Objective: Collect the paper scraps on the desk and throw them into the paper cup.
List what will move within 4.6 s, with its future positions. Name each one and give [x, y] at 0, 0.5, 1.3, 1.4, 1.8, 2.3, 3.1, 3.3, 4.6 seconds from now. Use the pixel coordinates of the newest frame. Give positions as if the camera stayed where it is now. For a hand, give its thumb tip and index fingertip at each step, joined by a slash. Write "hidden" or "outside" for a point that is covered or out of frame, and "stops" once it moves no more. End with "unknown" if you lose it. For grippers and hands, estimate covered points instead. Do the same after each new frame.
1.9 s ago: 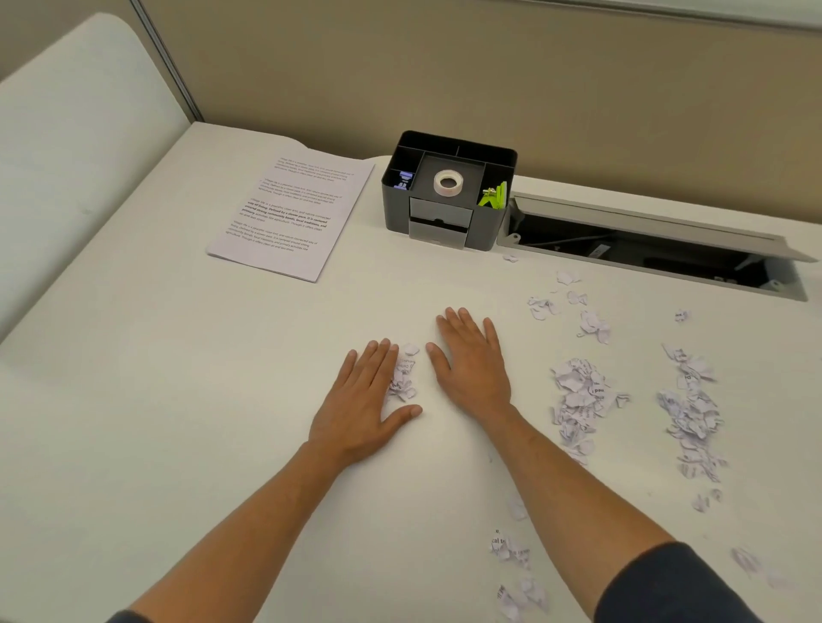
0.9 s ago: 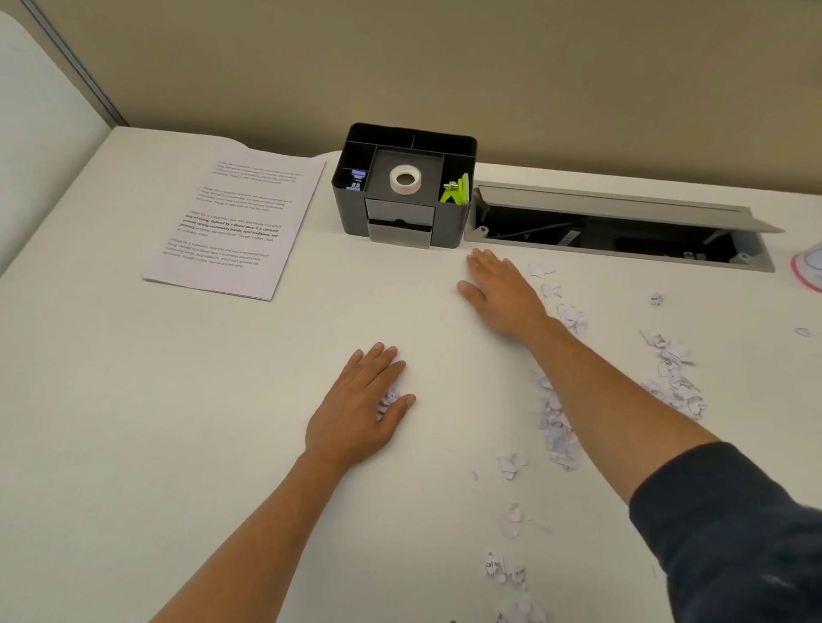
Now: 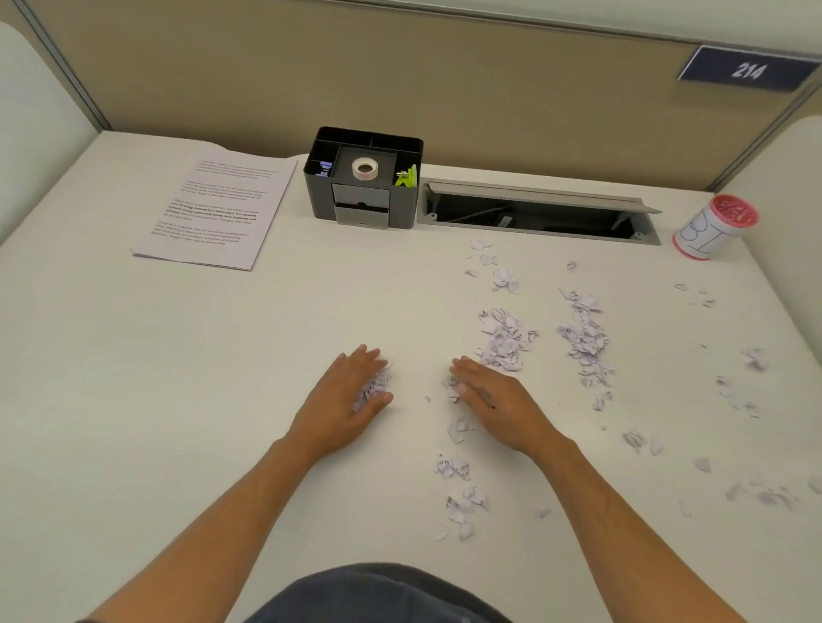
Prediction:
bunch of white paper scraps: [374, 387] [397, 416] [399, 418] [397, 419] [399, 416] [385, 431] [418, 441] [422, 442] [639, 355]
bunch of white paper scraps: [453, 456] [453, 456] [450, 441] [449, 438] [448, 441] [442, 459] [428, 456] [432, 453] [677, 383]
left hand: [389, 390]/[385, 356] [411, 447]/[399, 384] [409, 456]/[392, 392] [408, 453]/[391, 390] [421, 439]/[415, 372] [400, 465]/[375, 388] [426, 456]/[427, 420] [417, 443]/[416, 435] [649, 365]/[647, 360]
right hand: [464, 387]/[453, 365] [487, 423]/[485, 389] [462, 416]/[496, 384] [449, 424]/[471, 386] [445, 456]/[465, 392] [433, 538]/[473, 427] [417, 469]/[423, 426] [437, 453]/[434, 440] [689, 392]/[687, 385]

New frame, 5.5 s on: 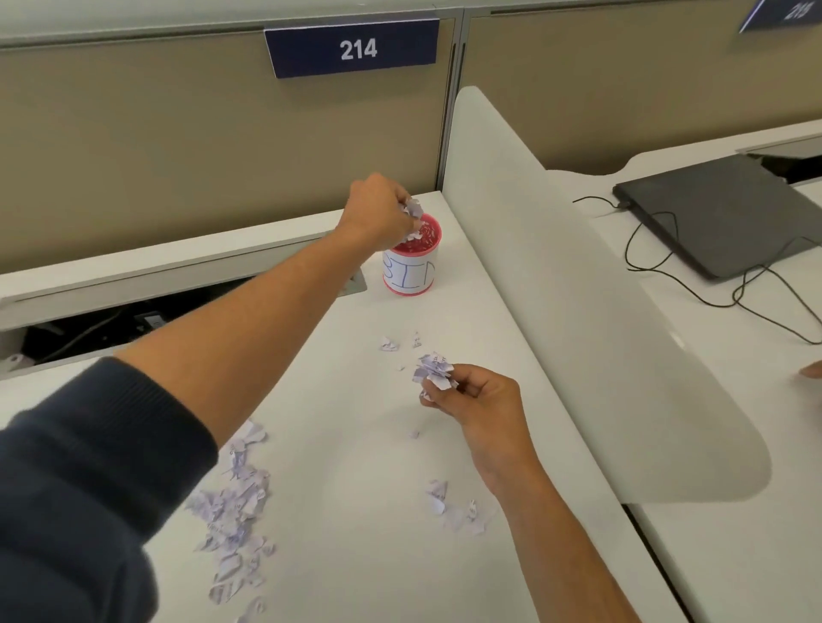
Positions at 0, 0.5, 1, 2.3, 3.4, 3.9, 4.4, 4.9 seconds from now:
bunch of white paper scraps: [412, 216] [416, 238] hidden hidden hidden hidden hidden hidden
bunch of white paper scraps: [433, 372] [435, 388] [427, 379] [400, 236] hidden hidden hidden hidden
bunch of white paper scraps: [89, 557] [89, 557] [89, 557] [89, 557] [89, 557] [89, 557] [89, 557] [136, 563]
bunch of white paper scraps: [232, 507] [232, 507] [232, 507] [232, 507] [232, 507] [232, 507] [232, 507] [218, 543]
left hand: [415, 224]/[415, 218] [419, 233]/[423, 214] [400, 221]/[419, 220] [347, 346]/[349, 318] [336, 354]/[351, 330] [108, 391]/[118, 368] [110, 410]/[121, 379] [120, 562]/[154, 507]
right hand: [429, 386]/[423, 373] [431, 402]/[426, 388] [423, 398]/[418, 383] [408, 229]/[408, 210] [345, 404]/[337, 389] [294, 403]/[307, 384] [209, 401]/[214, 364] [189, 536]/[197, 484]

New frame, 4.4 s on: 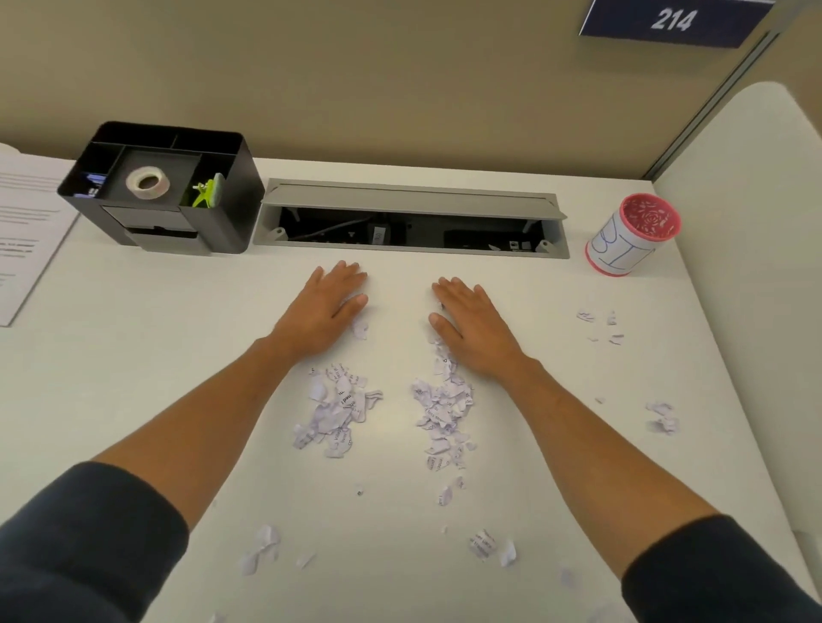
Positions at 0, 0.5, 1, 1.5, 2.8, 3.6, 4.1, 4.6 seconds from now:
bunch of white paper scraps: [335, 409] [364, 421] [352, 450] [370, 455] [501, 408] [675, 210] [663, 231] hidden
bunch of white paper scraps: [444, 406] [429, 431] [433, 464] [413, 473] [587, 440] [644, 375] [647, 381] [647, 368]
left hand: [360, 295]/[361, 273] [377, 413]/[385, 382] [350, 519]/[376, 417] [350, 472]/[356, 465] [507, 420]/[513, 407] [664, 222]/[675, 210] [657, 216]/[666, 227] [667, 200]/[674, 196]
right hand: [436, 314]/[436, 285] [425, 413]/[420, 377] [418, 516]/[428, 414] [436, 483]/[422, 455] [573, 432]/[566, 423] [630, 368]/[626, 360] [625, 376]/[626, 363] [627, 363]/[630, 350]

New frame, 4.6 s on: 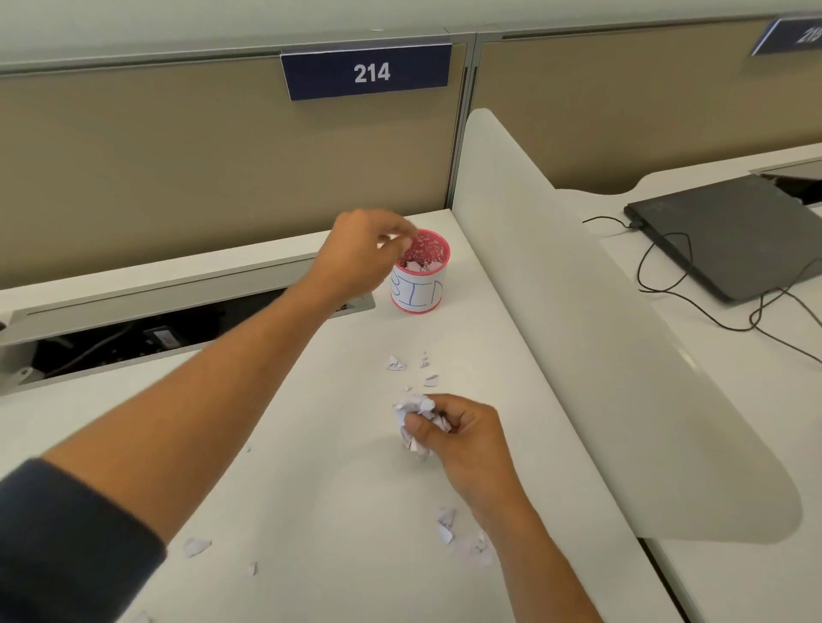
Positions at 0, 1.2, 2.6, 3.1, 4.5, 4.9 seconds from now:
bunch of white paper scraps: [419, 423] [405, 255] hidden hidden hidden hidden
bunch of white paper scraps: hidden hidden hidden hidden [397, 535] [379, 574]
left hand: [404, 238]/[414, 231] [342, 388]/[350, 370] [344, 387]/[350, 366] [345, 390]/[356, 365] [284, 582]/[289, 518] outside/[288, 543]
right hand: [407, 420]/[398, 408] [409, 254]/[407, 251] [424, 289]/[400, 286] [402, 423]/[389, 389] [404, 552]/[420, 479] outside/[334, 594]

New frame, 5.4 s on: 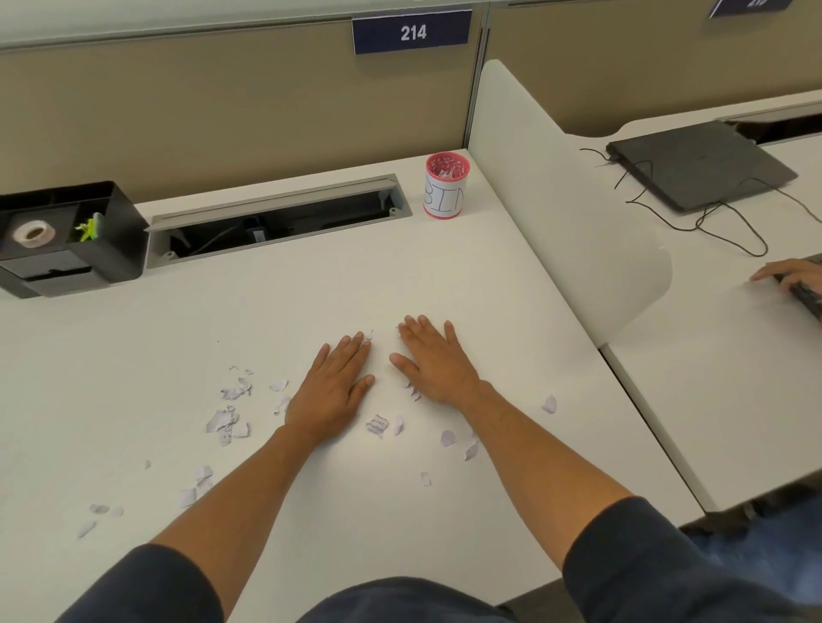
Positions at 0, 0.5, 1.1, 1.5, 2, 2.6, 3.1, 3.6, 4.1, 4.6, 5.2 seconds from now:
bunch of white paper scraps: [381, 425] [381, 425] [381, 425] [381, 425] [386, 423] [387, 456] [384, 455] [382, 454] [395, 454] [397, 452] [386, 422]
bunch of white paper scraps: [414, 388] [427, 395] [437, 397] [415, 399] [405, 413] [420, 447] [417, 452] [415, 453] [408, 455] [406, 452] [429, 419]
left hand: [370, 375]/[366, 339] [369, 374]/[373, 346] [372, 403]/[375, 400] [357, 407]/[361, 383] [376, 412]/[371, 376] [378, 463]/[383, 416] [372, 480]/[371, 422] [377, 494]/[362, 417] [391, 461]/[393, 454] [374, 444]/[386, 452] [389, 430]/[388, 433]
right hand: [396, 354]/[405, 323] [436, 384]/[437, 364] [448, 424]/[460, 386] [423, 411]/[437, 375] [415, 410]/[420, 378] [425, 450]/[430, 412] [418, 487]/[434, 432] [418, 491]/[438, 434] [393, 475]/[401, 446] [410, 444]/[413, 451] [426, 429]/[423, 426]

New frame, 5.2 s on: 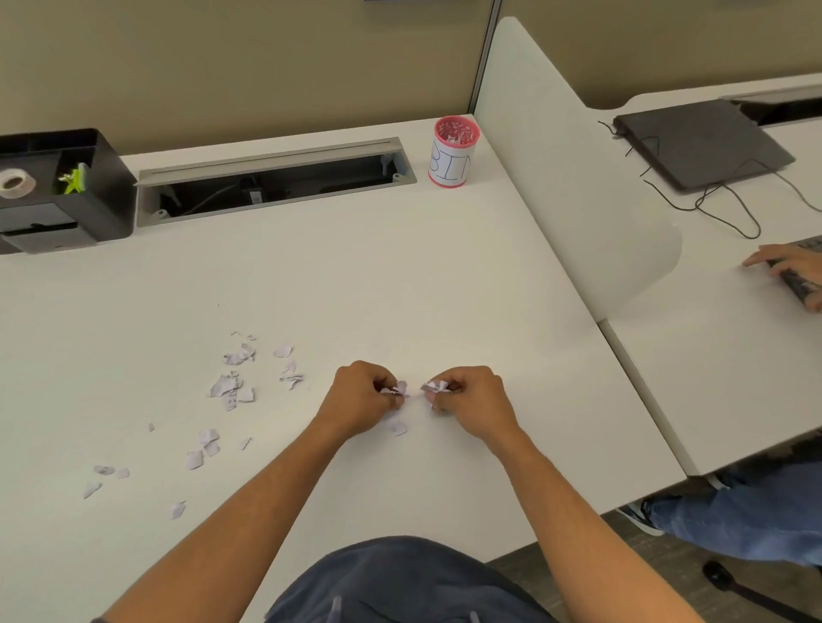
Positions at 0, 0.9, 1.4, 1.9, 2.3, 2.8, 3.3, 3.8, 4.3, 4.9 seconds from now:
bunch of white paper scraps: [394, 389] [454, 152] [465, 129] [460, 135] hidden hidden hidden hidden hidden hidden
bunch of white paper scraps: [437, 387] [476, 234] [473, 230] [469, 230] [460, 229] [477, 179] [458, 122] [447, 143] [455, 139] hidden
left hand: [397, 397]/[396, 399] [463, 162]/[458, 161] [461, 131]/[459, 120] [450, 115]/[454, 116] [461, 110]/[462, 109] [406, 211]/[398, 204] [405, 230]/[395, 218] [404, 231]/[395, 219] [405, 229]/[396, 218] [361, 267]/[369, 257]
right hand: [433, 396]/[431, 394] [470, 234]/[466, 234] [468, 232]/[465, 230] [463, 232]/[461, 229] [454, 229]/[450, 229] [468, 185]/[470, 179] [452, 130]/[454, 122] [447, 142]/[448, 136] [466, 112]/[453, 112] [401, 225]/[396, 223]

